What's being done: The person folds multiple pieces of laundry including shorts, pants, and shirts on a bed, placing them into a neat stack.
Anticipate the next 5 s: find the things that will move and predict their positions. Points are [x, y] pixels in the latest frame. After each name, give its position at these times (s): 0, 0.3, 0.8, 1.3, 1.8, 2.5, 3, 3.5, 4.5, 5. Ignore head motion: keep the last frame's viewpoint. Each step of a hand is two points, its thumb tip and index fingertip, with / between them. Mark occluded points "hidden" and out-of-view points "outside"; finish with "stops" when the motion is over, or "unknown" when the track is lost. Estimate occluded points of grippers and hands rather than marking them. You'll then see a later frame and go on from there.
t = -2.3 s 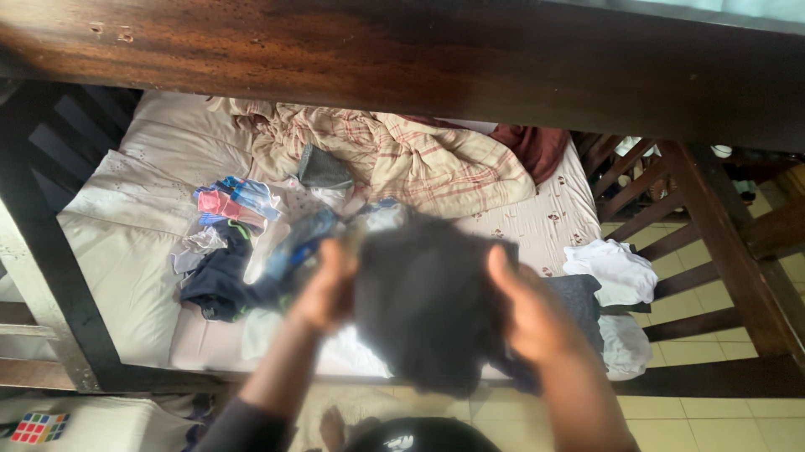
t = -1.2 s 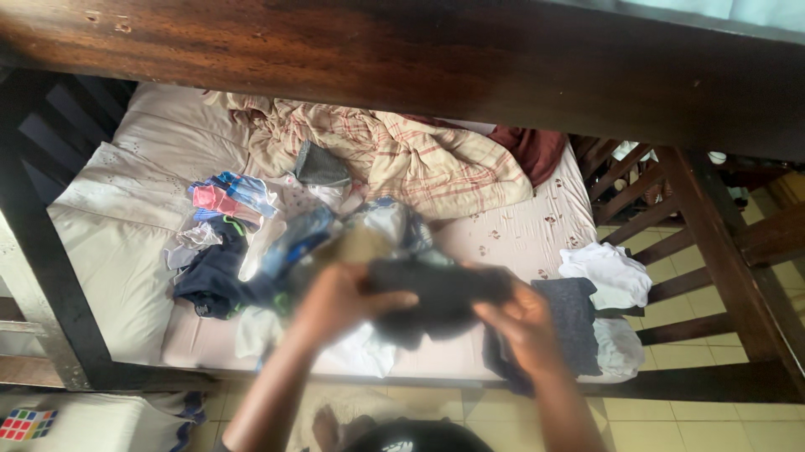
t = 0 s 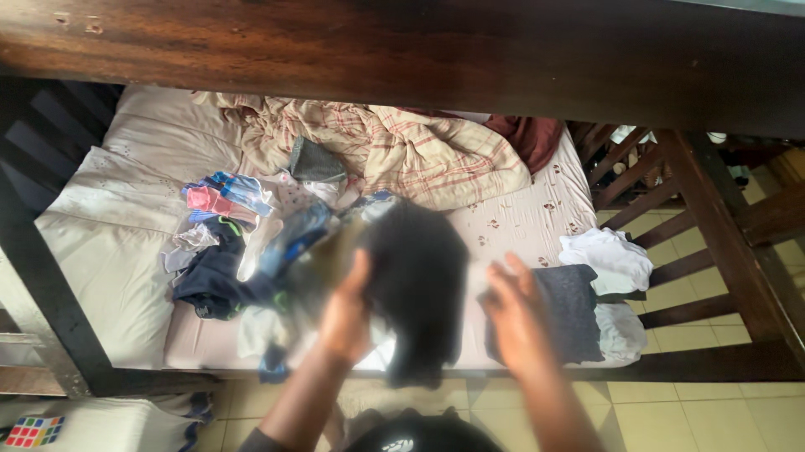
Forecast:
black garment: [415, 289] [450, 289] [445, 268] [450, 329] [525, 355] [601, 273] [622, 279] stops
light blue dress with cream and navy collar: hidden [385, 277] [385, 277] [385, 277] [385, 277] [385, 277] [385, 277] [385, 277] [408, 293] [417, 243]
left hand: [366, 256]/[398, 255] [402, 270]/[433, 268] [413, 289]/[442, 272] [411, 275]/[456, 289] [499, 346]/[500, 339] [597, 300]/[583, 283] [509, 323]/[510, 312] [376, 374]/[379, 365] [427, 351]/[418, 334] [367, 325]/[382, 322]
right hand: [491, 277]/[496, 258] [493, 271]/[457, 266] [430, 303]/[432, 268] [500, 284]/[490, 278] [592, 353]/[568, 335] [627, 291]/[618, 295] [561, 294]/[553, 290] [393, 309]/[391, 303] [436, 299]/[420, 306] [434, 255]/[419, 261]

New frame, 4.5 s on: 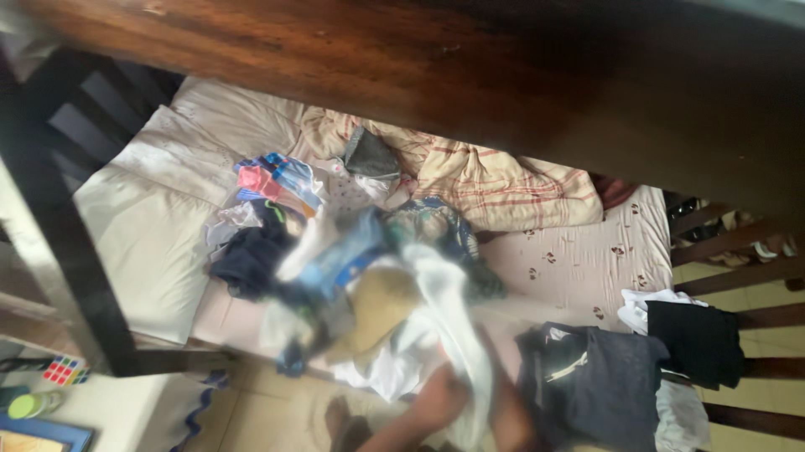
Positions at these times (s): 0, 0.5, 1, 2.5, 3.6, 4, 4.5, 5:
light blue dress with cream and navy collar: [450, 314] [470, 265] [455, 336] [451, 332] [446, 339] [443, 350] [463, 360] [465, 359]
left hand: [460, 379]/[453, 359] [405, 343]/[419, 342] [481, 358]/[468, 352] [419, 307]/[432, 306] [387, 334]/[409, 305] [412, 343]/[431, 338] [372, 333]/[397, 304] [326, 288]/[347, 264]
right hand: [481, 328]/[460, 330] [488, 282]/[469, 284] [483, 302]/[466, 305] [503, 332]/[496, 327] [559, 360]/[547, 347] [527, 344]/[503, 336] [589, 354]/[562, 323] [658, 361]/[621, 332]

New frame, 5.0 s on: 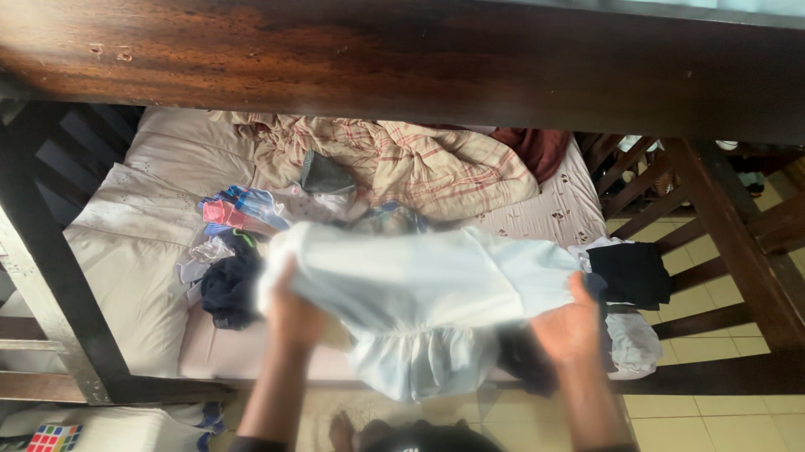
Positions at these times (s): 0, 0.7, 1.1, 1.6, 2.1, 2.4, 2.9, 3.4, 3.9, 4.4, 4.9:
light blue dress with cream and navy collar: [421, 295] [405, 307] [446, 314] [442, 323] [449, 325] [449, 324] [446, 324] [434, 333] [445, 336] [460, 299] [431, 313]
left hand: [296, 264]/[312, 242] [391, 289]/[402, 278] [465, 362]/[471, 335] [408, 293]/[406, 261] [416, 272]/[426, 276] [411, 270]/[420, 264] [405, 271]/[412, 268] [432, 296]/[439, 292] [453, 316]/[442, 294] [380, 228]/[382, 227] [349, 236]/[356, 231]
right hand: [574, 268]/[546, 254] [460, 286]/[454, 283] [482, 275]/[459, 273] [497, 268]/[475, 266] [497, 283]/[482, 283] [501, 287]/[491, 285] [491, 283]/[480, 270] [473, 294]/[458, 294] [488, 287]/[475, 283] [559, 213]/[547, 210] [529, 273]/[517, 254]

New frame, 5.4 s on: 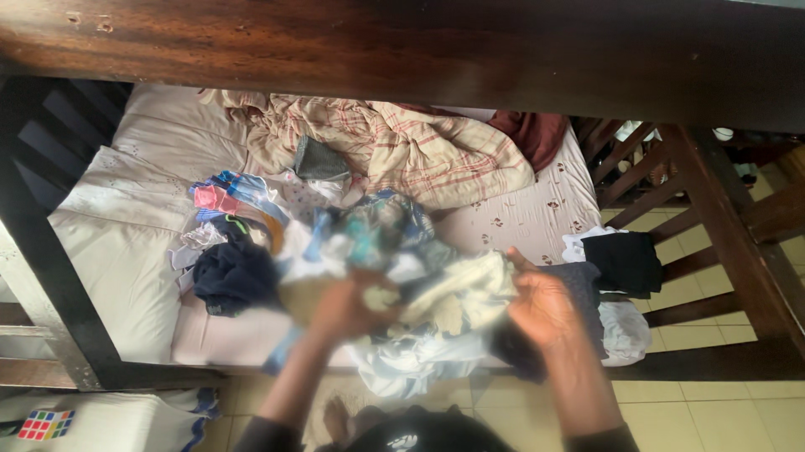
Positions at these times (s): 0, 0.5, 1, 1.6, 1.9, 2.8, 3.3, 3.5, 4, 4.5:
light blue dress with cream and navy collar: [434, 320] [425, 319] [392, 313] [403, 311] [415, 309] [412, 307] [413, 304] [424, 320] [500, 432] outside
left hand: [396, 308]/[392, 289] [372, 279]/[367, 269] [343, 260]/[354, 261] [349, 256]/[360, 251] [357, 251]/[346, 233] [351, 261]/[356, 216] [359, 256]/[363, 227] [370, 251]/[373, 232] [447, 303]/[454, 292] outside
right hand: [519, 278]/[510, 253] [510, 289]/[499, 269] [434, 333]/[433, 328] [422, 309]/[439, 309] [470, 278]/[481, 275] [477, 283]/[481, 256] [503, 279]/[509, 260] [522, 309]/[534, 290] [665, 450]/[666, 436] outside

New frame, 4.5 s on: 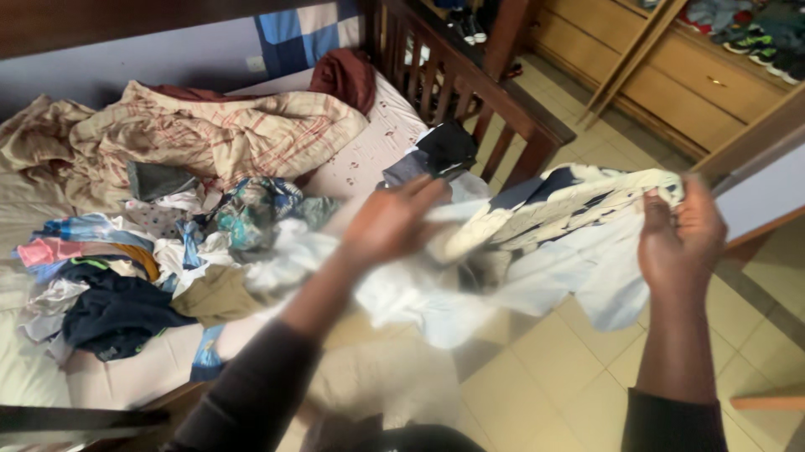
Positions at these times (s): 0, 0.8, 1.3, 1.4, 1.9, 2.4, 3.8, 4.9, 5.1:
light blue dress with cream and navy collar: [516, 257] [447, 274] [342, 324] [340, 324] [319, 342] [340, 331] [339, 335] [371, 314] [366, 314]
left hand: [444, 221]/[441, 187] [374, 176]/[385, 185] [310, 225]/[325, 227] [307, 230]/[321, 230] [327, 270]/[346, 266] [266, 268]/[295, 265] [261, 265]/[257, 245] [283, 290]/[289, 268] [285, 276]/[291, 255]
right hand: [647, 193]/[652, 182] [563, 206]/[563, 190] [398, 247]/[387, 243] [397, 247]/[388, 240] [318, 320]/[313, 293] [407, 274]/[410, 249] [379, 323]/[385, 298] [453, 236]/[448, 230] [448, 242]/[450, 238]

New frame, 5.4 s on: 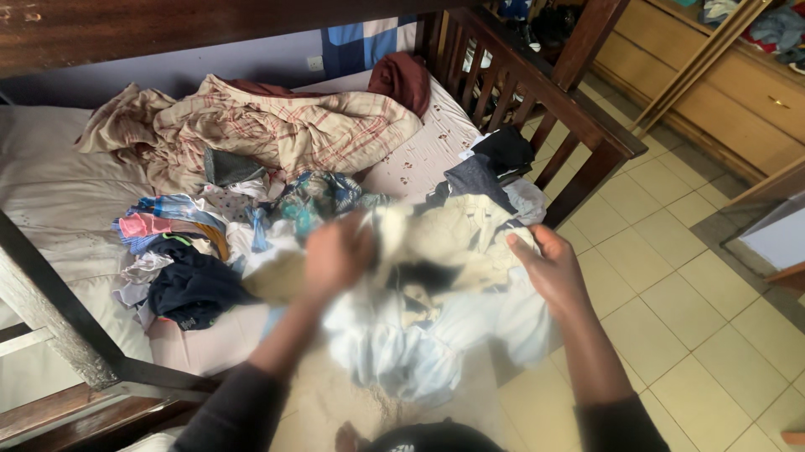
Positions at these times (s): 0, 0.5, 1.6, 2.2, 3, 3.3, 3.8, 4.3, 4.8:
light blue dress with cream and navy collar: [438, 299] [423, 281] [445, 264] [428, 216] [422, 233] [452, 233] [421, 258] [418, 257] [422, 225]
left hand: [369, 228]/[370, 214] [428, 177]/[415, 170] [428, 210]/[419, 196] [419, 155]/[424, 134] [423, 184]/[407, 158] [449, 245]/[436, 194] [415, 162]/[404, 177] [393, 151]/[411, 166] [412, 235]/[369, 169]
right hand: [510, 236]/[507, 233] [448, 168]/[449, 162] [485, 199]/[447, 165] [508, 163]/[501, 153] [472, 150]/[466, 133] [504, 77]/[503, 73] [464, 213]/[449, 206] [449, 201]/[460, 157] [459, 167]/[453, 157]

